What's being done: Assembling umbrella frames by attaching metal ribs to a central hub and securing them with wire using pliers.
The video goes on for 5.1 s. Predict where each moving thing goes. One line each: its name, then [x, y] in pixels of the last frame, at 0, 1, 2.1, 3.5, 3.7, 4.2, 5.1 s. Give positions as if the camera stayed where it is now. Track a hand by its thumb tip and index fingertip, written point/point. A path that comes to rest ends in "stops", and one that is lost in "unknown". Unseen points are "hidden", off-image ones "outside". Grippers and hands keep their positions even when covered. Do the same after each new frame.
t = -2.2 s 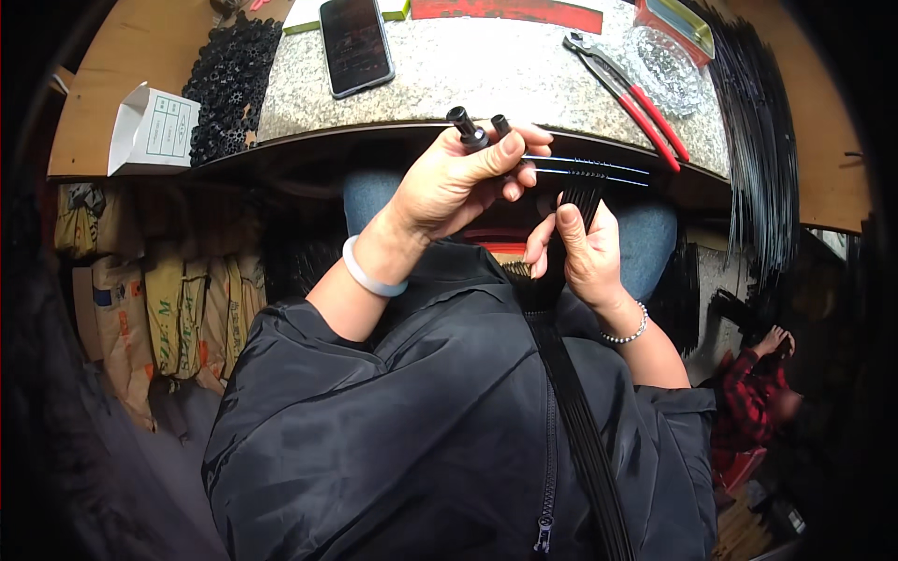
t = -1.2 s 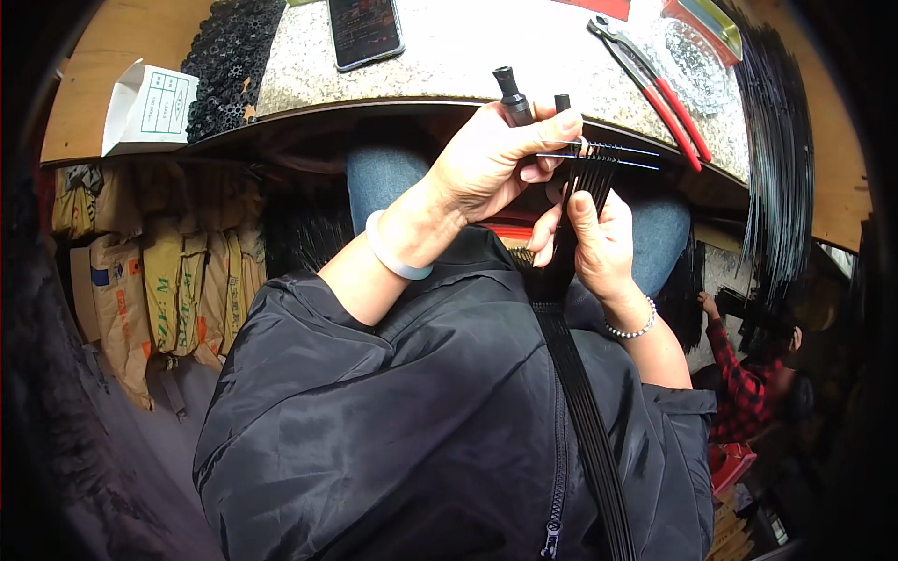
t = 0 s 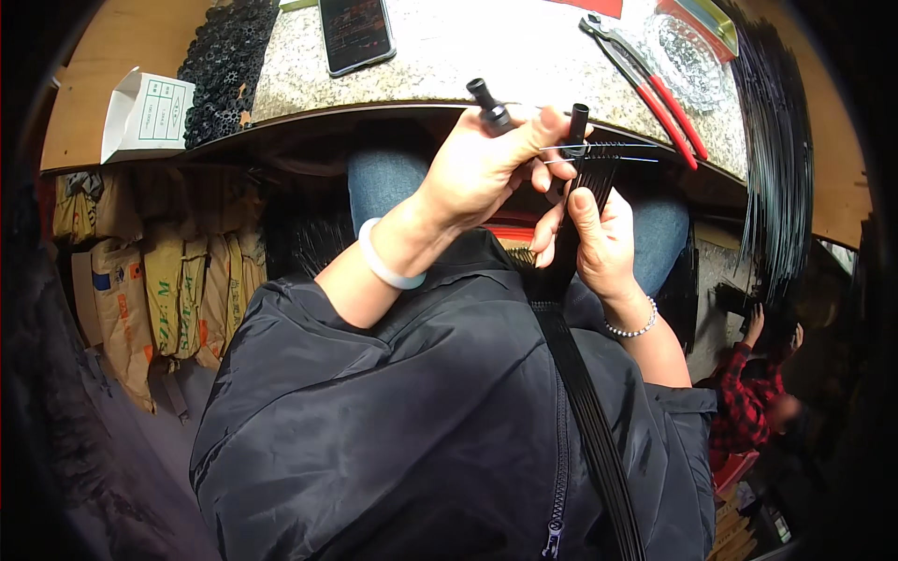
bundle of black umbrella ribs: [564, 358] [567, 356] [563, 353] [569, 348] [569, 347] [567, 347] [611, 107]
black stepped plastic hub: [490, 107] [493, 134] [472, 56] [591, 83] [586, 97] [612, 105] [621, 5]
left hand: [548, 110]/[576, 125] [567, 167]/[580, 134] [524, 69]/[536, 65] [600, 121]/[604, 123] [599, 137]/[609, 116] [590, 166]/[614, 131] [570, 20]/[613, 46]
right hand: [578, 189]/[552, 179] [585, 197]/[539, 194] [598, 164]/[546, 226] [611, 167]/[554, 223] [610, 171]/[554, 228] [620, 175]/[564, 228] [613, 98]/[562, 127]

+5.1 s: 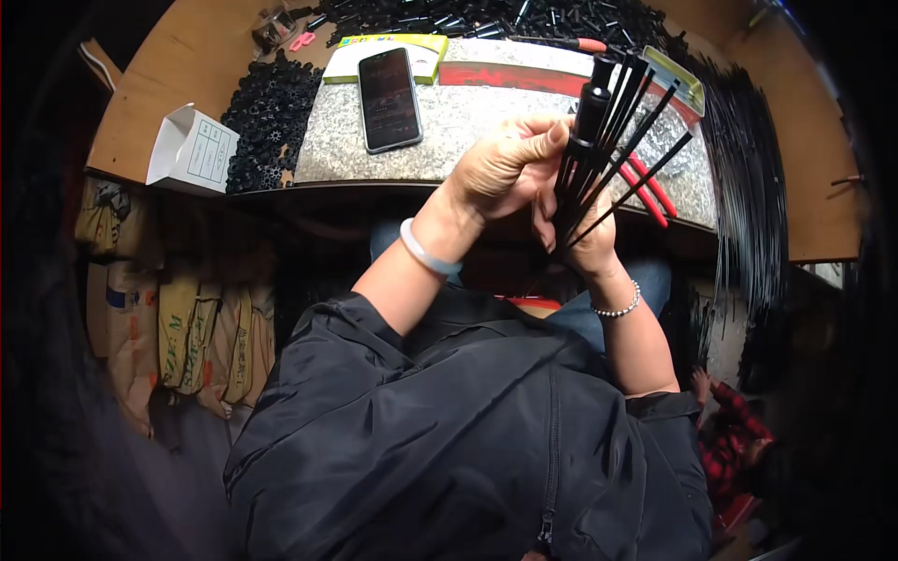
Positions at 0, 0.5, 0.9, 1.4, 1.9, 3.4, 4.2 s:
bundle of black umbrella ribs: [585, 189] [548, 193] [533, 191] [526, 191] [525, 192] [521, 192] [509, 178]
black stepped plastic hub: [593, 107] [589, 122] [571, 123] [564, 125] [563, 125] [553, 130] [512, 99]
left hand: [555, 126]/[587, 141] [581, 173]/[577, 147] [563, 169]/[560, 146] [562, 177]/[557, 138] [561, 179]/[553, 147] [542, 177]/[549, 143] [556, 189]/[569, 142]
right hand: [586, 182]/[551, 206] [572, 190]/[541, 185] [566, 197]/[556, 187] [556, 192]/[562, 179] [559, 188]/[555, 178] [561, 188]/[551, 181] [485, 234]/[504, 224]

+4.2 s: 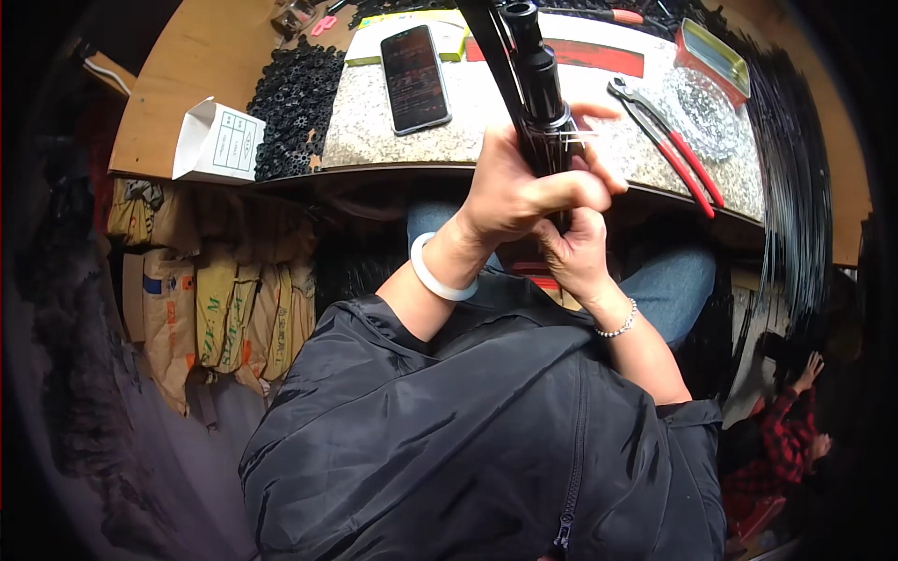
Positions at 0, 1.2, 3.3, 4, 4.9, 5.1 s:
bundle of black umbrella ribs: [540, 157] [536, 168] [506, 155] [508, 126] [519, 154] [521, 161]
black stepped plastic hub: [536, 70] [549, 104] [471, 106] [507, 57] [531, 89] [529, 89]
red-handled pliers: [666, 139] [666, 139] [666, 139] [690, 172] [644, 219] [635, 249]
left hand: [590, 171]/[605, 117] [595, 149]/[613, 125] [587, 139]/[602, 109] [567, 109]/[582, 88] [575, 160]/[606, 121] [580, 166]/[616, 132]
right hand: [518, 217]/[538, 206] [595, 198]/[613, 184] [842, 374]/[856, 354] [699, 236]/[703, 199] [672, 308]/[682, 247] [654, 383]/[642, 308]

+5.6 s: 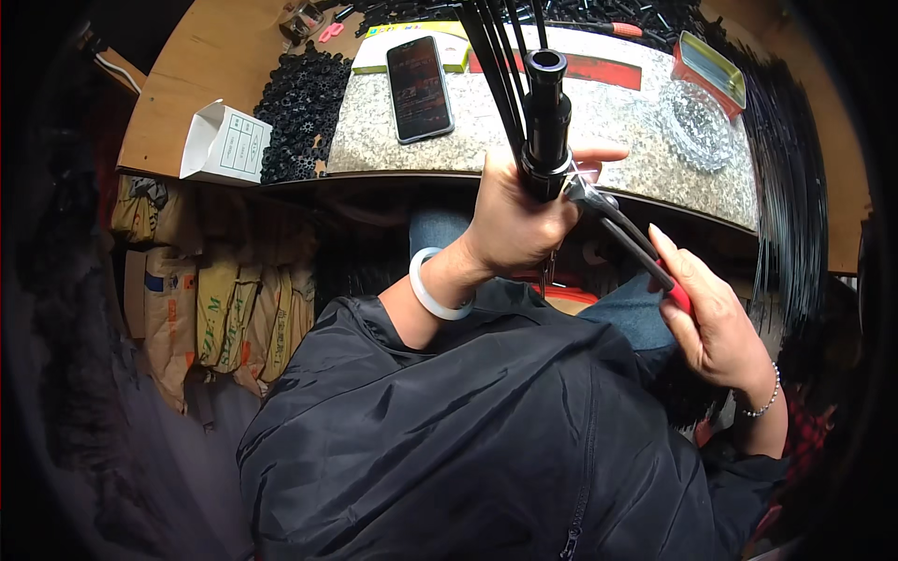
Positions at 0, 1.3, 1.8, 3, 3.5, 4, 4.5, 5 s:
bundle of black umbrella ribs: [529, 175] [567, 184] [585, 194] [531, 144] [534, 160] [545, 164] [541, 157] [545, 163]
black stepped plastic hub: [546, 115] [597, 139] [621, 151] [543, 71] [554, 93] [568, 103] [561, 98] [567, 105]
red-handled pliers: [634, 241] [711, 135] [705, 143] [662, 175] [649, 212] [644, 259] [641, 229] [641, 216]
left hand: [573, 186]/[611, 151] [624, 198]/[639, 170] [628, 214]/[654, 175] [583, 120]/[598, 106] [595, 155]/[606, 124] [609, 164]/[625, 128] [616, 156]/[616, 127] [597, 168]/[623, 144]
right hand: [671, 308]/[655, 229] [600, 212]/[614, 184] [611, 215]/[623, 193] [704, 235]/[733, 237] [671, 278]/[688, 212] [653, 378]/[631, 338] [642, 302]/[665, 231] [662, 274]/[643, 225]

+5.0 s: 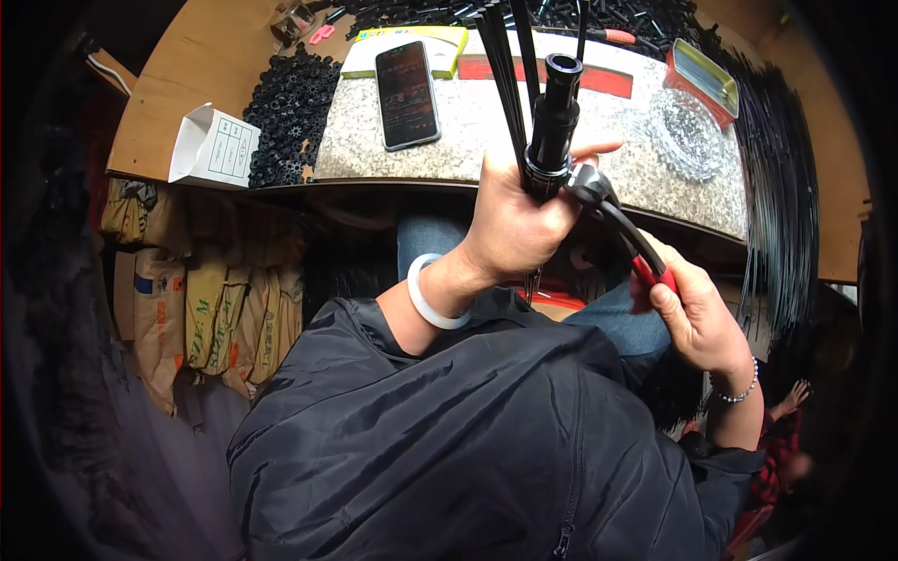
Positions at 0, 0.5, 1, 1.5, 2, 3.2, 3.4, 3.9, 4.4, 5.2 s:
bundle of black umbrella ribs: [532, 175] [508, 159] [533, 163] [536, 164] [564, 186] [544, 187] [506, 164] [522, 167] [525, 150] [376, 136]
black stepped plastic hub: [556, 116] [516, 105] [553, 106] [555, 107] [592, 139] [572, 129] [505, 89] [537, 97] [541, 74] [310, 80]
red-handled pliers: [627, 231] [691, 136] [669, 118] [672, 108] [754, 175] [719, 262] [671, 162] [640, 212] [636, 210] [632, 177]
left hand: [584, 181]/[611, 157] [578, 148]/[587, 122] [593, 150]/[613, 128] [593, 153]/[614, 134] [628, 185]/[640, 177] [622, 202]/[636, 164] [578, 144]/[594, 117] [592, 160]/[607, 139] [597, 138]/[615, 116] [429, 81]/[469, 43]
right hand: [648, 287]/[630, 237] [697, 167]/[697, 168] [698, 139]/[699, 135] [700, 134]/[698, 123] [693, 165]/[668, 170] [578, 193]/[601, 180] [648, 236]/[636, 168] [665, 285]/[654, 247] [657, 269]/[641, 268] [643, 203]/[646, 189]

